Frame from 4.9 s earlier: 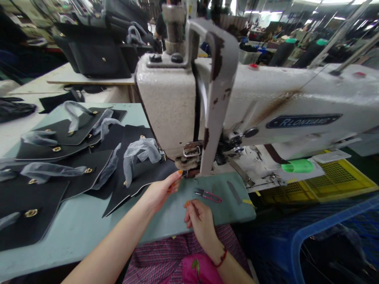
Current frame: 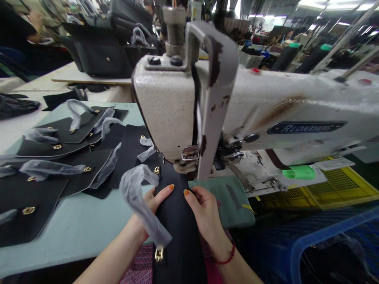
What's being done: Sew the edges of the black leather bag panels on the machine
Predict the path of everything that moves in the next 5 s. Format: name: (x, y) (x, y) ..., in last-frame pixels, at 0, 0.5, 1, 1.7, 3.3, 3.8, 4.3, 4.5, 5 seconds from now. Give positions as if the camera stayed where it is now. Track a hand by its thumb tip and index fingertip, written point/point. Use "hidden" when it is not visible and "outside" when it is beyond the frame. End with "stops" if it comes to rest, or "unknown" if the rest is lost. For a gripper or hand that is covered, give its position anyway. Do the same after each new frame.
black leather bag panel with wrapped handle: (176, 213) (173, 200) (170, 192) (167, 186) (156, 174) (161, 178) (166, 182) stops
left hand: (173, 187)/(172, 184) (172, 175)/(171, 172) (172, 167)/(172, 162) (174, 170)/(175, 163) unknown
right hand: (185, 192)/(187, 201) (183, 179)/(186, 189) (182, 176)/(189, 190) (187, 173)/(187, 187) (183, 171)/(177, 183) (176, 187)/(168, 200) (186, 184)/(177, 191) (184, 183)/(185, 201) (179, 187)/(184, 202)

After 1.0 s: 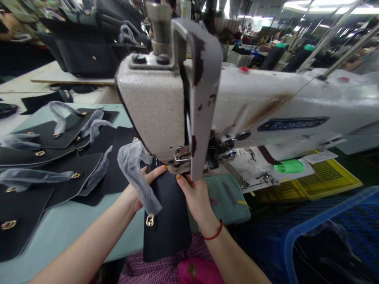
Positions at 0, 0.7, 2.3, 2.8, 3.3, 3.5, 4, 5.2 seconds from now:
black leather bag panel with wrapped handle: (166, 193) (162, 188) (151, 176) (156, 180) (161, 184) (163, 186) (163, 185) (163, 179)
right hand: (178, 177)/(185, 190) (183, 173)/(183, 187) (179, 171)/(172, 183) (171, 188)/(164, 202) (181, 185)/(173, 192) (179, 184)/(181, 201) (175, 188)/(181, 203) (175, 184)/(181, 200)

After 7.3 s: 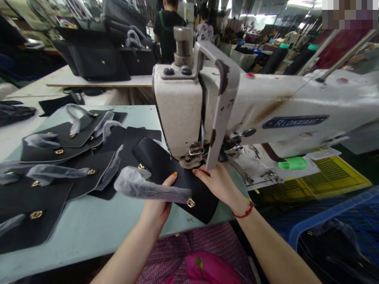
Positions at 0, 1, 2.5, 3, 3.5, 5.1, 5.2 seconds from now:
black leather bag panel with wrapped handle: (175, 178) (172, 168) (170, 173) (166, 170) (162, 165) (147, 165) (146, 165)
left hand: (178, 176)/(177, 169) (166, 152)/(170, 145) (181, 195)/(178, 211) (180, 187)/(181, 195) (180, 176)/(179, 189) (181, 171)/(192, 181) (183, 174)/(192, 184)
right hand: (195, 171)/(199, 181) (187, 179)/(192, 192) (189, 191)/(191, 206) (190, 183)/(190, 196) (188, 174)/(187, 186) (198, 183)/(193, 190) (198, 182)/(193, 187)

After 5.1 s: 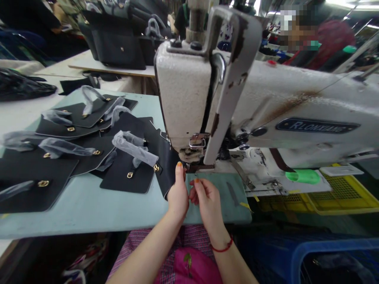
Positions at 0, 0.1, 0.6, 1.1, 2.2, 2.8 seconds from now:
black leather bag panel with wrapped handle: (148, 154) (148, 154) (145, 153) (122, 142) (147, 182) (148, 186)
left hand: (181, 165)/(191, 177) (182, 168)/(190, 180) (141, 153)/(143, 153) (135, 160)/(139, 149) (166, 190)/(172, 161) (161, 189)/(164, 179)
right hand: (196, 179)/(191, 186) (196, 178)/(190, 183) (176, 168)/(179, 184) unknown

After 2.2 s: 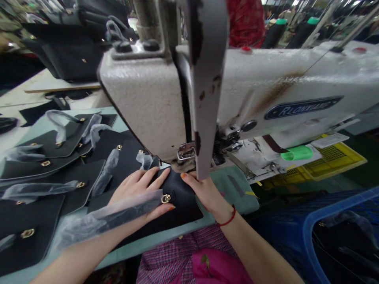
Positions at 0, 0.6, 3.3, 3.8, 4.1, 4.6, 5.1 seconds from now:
black leather bag panel with wrapped handle: (145, 201) (148, 204) (121, 181) (123, 183) (122, 183) (123, 183) (128, 183)
left hand: (169, 203)/(167, 171) (163, 203)/(164, 192) (170, 197)/(171, 205) (179, 172)/(175, 186) (181, 170)/(177, 183) (179, 170)/(173, 189) (177, 170)/(175, 180)
right hand: (182, 174)/(191, 187) (188, 186)/(200, 198) (182, 168)/(180, 184) (190, 170)/(183, 183) (189, 172)/(185, 184) (185, 170)/(183, 183) (179, 167)/(179, 178)

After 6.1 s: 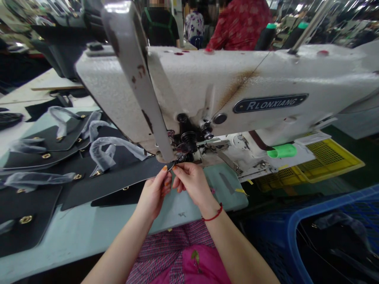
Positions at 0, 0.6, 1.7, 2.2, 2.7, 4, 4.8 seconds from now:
left hand: (168, 168)/(167, 181) (174, 173)/(174, 170) (174, 169)/(176, 170) (172, 169)/(174, 172) (171, 169)/(173, 170) (173, 171)/(174, 171) (170, 170)/(170, 175)
right hand: (172, 166)/(169, 174) (177, 172)/(172, 168) (182, 167)/(178, 166) (175, 166)/(172, 161) (176, 165)/(173, 161) (180, 170)/(175, 166) (178, 172)/(174, 168)

